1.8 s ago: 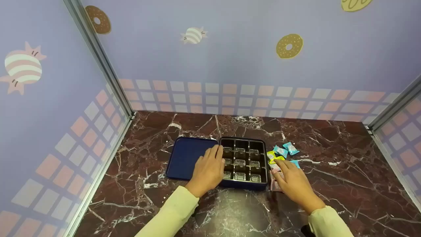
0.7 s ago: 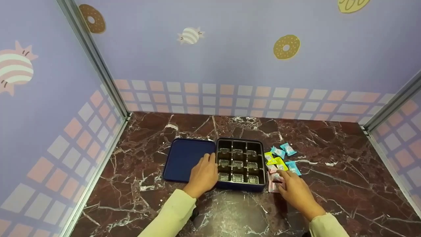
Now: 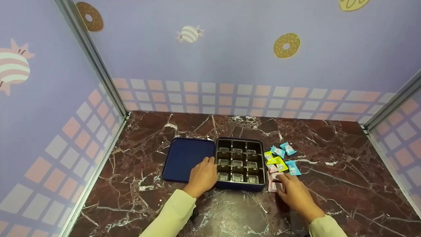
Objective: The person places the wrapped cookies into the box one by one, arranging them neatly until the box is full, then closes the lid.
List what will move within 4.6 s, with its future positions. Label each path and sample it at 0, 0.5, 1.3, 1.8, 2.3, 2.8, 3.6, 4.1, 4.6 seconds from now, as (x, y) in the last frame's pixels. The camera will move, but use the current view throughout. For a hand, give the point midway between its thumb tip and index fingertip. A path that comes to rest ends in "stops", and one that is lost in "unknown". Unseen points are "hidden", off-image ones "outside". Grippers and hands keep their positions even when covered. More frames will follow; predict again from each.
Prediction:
pink wrapped cookie: (272, 187) (272, 187) (272, 187) (272, 186) (272, 184) (272, 178) (271, 175) (267, 173) (264, 172)
right hand: (274, 181) (273, 183) (273, 184) (273, 185) (273, 183) (273, 177) (271, 172) (267, 172) (264, 171)

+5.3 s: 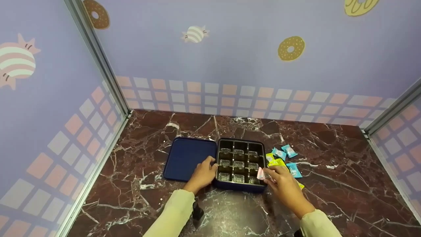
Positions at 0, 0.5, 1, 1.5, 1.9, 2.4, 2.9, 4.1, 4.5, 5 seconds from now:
pink wrapped cookie: (261, 174) (258, 174) (256, 174) (254, 175) (253, 176) stops
right hand: (261, 172) (258, 172) (255, 172) (252, 172) (252, 173) (252, 173) (252, 175) stops

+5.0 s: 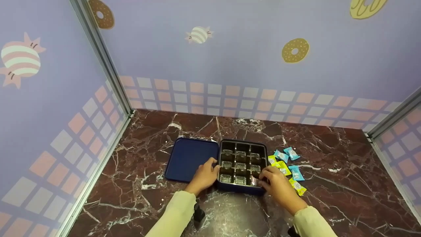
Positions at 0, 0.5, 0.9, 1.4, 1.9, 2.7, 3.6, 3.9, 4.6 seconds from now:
right hand: (257, 179) (260, 176) (262, 174) (266, 172) (268, 173) (272, 176) (276, 177) (276, 178) (274, 181)

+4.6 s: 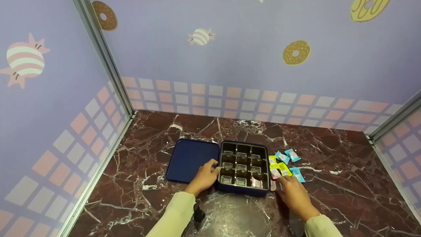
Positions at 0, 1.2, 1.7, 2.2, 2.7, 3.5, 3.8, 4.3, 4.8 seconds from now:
pink wrapped cookie: (274, 185) (274, 185) (275, 182) (276, 180) (275, 178) (273, 177) (272, 177) (270, 177) (268, 176)
right hand: (275, 182) (276, 184) (277, 182) (276, 179) (276, 177) (274, 176) (273, 176) (270, 176) (269, 176)

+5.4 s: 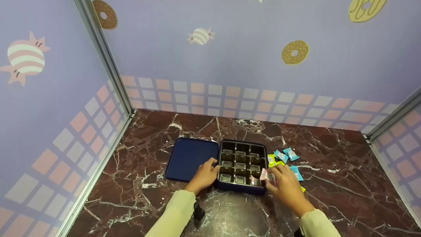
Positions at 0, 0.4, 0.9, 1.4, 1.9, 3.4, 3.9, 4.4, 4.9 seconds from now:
pink wrapped cookie: (264, 174) (262, 174) (261, 174) (259, 173) (257, 173) (252, 174) (250, 174) (247, 174) (245, 174)
right hand: (264, 173) (263, 173) (261, 172) (259, 171) (257, 172) (252, 172) (250, 172) (246, 172) (244, 172)

